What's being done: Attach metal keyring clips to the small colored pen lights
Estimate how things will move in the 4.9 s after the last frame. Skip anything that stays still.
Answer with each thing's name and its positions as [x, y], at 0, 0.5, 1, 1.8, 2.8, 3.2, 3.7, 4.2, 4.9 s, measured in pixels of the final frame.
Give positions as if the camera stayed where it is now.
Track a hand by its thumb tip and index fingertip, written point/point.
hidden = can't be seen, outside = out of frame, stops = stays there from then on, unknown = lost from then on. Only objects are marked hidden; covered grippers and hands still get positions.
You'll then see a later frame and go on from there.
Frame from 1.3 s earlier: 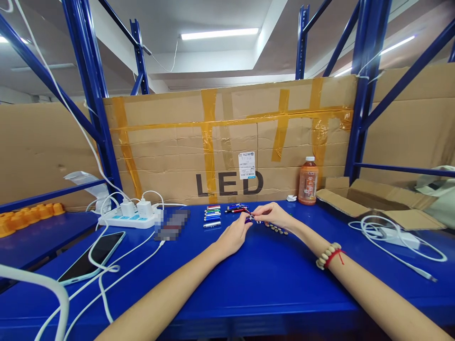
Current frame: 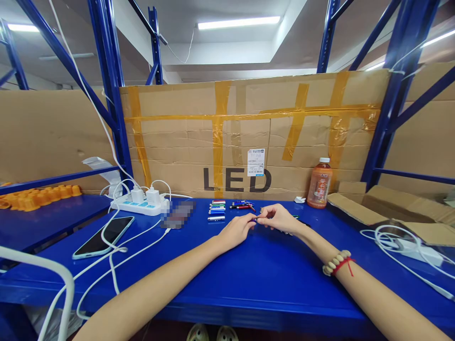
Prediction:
purple pen light: [254, 221] [253, 217] [252, 213] [249, 212] [251, 216] [250, 214] [252, 215] [255, 220] [253, 221]
metal keyring clip: [257, 219] [257, 216] [256, 213] [254, 208] [254, 214] [254, 214] [255, 215] [258, 219] [257, 219]
left hand: [255, 222]/[259, 224] [254, 219]/[259, 217] [252, 216]/[258, 213] [250, 214]/[255, 213] [252, 216]/[255, 222] [251, 215]/[254, 221] [251, 217]/[255, 222] [255, 220]/[257, 228] [253, 221]/[256, 226]
right hand: [255, 222]/[262, 222] [254, 217]/[258, 221] [256, 211]/[256, 216] [256, 207]/[254, 205] [257, 217]/[255, 218] [256, 215]/[251, 214] [257, 217]/[256, 217] [260, 222]/[261, 222] [255, 222]/[261, 224]

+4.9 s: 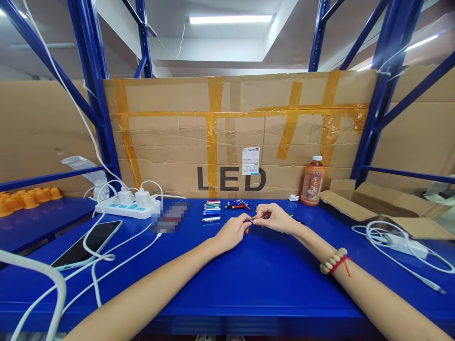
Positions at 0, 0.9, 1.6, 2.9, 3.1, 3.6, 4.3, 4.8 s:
metal keyring clip: hidden hidden hidden hidden hidden hidden [259, 207] [251, 215]
left hand: [249, 222]/[252, 227] [248, 221]/[252, 222] [249, 218]/[252, 218] stops
right hand: [251, 222]/[258, 224] [250, 220]/[257, 222] [250, 213]/[255, 215] [269, 212]/[266, 211] [266, 213]/[260, 213] [267, 213]/[263, 214] [263, 205]/[260, 206] [253, 216]/[251, 216]

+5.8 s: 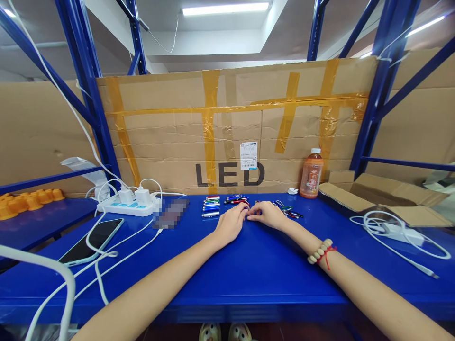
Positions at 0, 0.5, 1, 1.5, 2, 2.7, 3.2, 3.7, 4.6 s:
metal keyring clip: [247, 213] [247, 204] [247, 203] [248, 204] [247, 204] [249, 206] [249, 208] [251, 210] [248, 206]
right hand: [248, 217]/[248, 216] [247, 203]/[247, 206] [249, 202]/[247, 204] [248, 203]/[247, 203] [248, 202]/[246, 203] [248, 206]/[248, 205] [250, 212]/[251, 210] [250, 214]/[254, 214] [246, 207]/[249, 212]

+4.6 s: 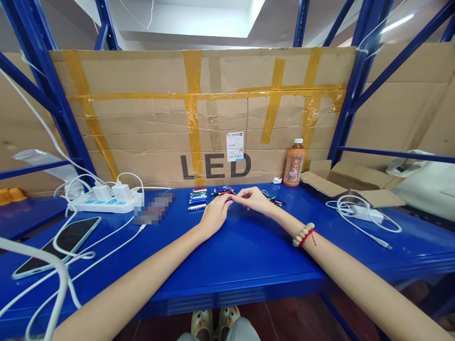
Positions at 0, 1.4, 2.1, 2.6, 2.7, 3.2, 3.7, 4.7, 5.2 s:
left hand: [231, 201]/[236, 198] [233, 206]/[235, 208] [233, 204]/[234, 205] [233, 205]/[236, 201] [233, 204]/[237, 200] [229, 198]/[233, 201] [234, 204]/[237, 208] [232, 204]/[237, 205] [231, 202]/[236, 203]
right hand: [231, 198]/[234, 202] [236, 206]/[241, 207] [233, 203]/[239, 206] [231, 202]/[238, 206] [230, 201]/[237, 205] [233, 200]/[231, 197] [237, 206]/[239, 205] [233, 205]/[240, 206] [232, 201]/[237, 203]

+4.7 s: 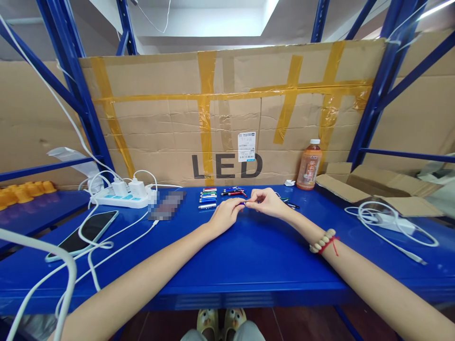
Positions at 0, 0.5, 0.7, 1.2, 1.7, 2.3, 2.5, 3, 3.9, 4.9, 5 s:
right hand: [244, 205]/[251, 207] [243, 201]/[248, 204] [243, 200]/[247, 204] [243, 198]/[247, 203] [246, 198]/[242, 194] [247, 205]/[247, 205] [246, 206]/[249, 206] [243, 202]/[249, 205] [261, 199]/[269, 203] unknown

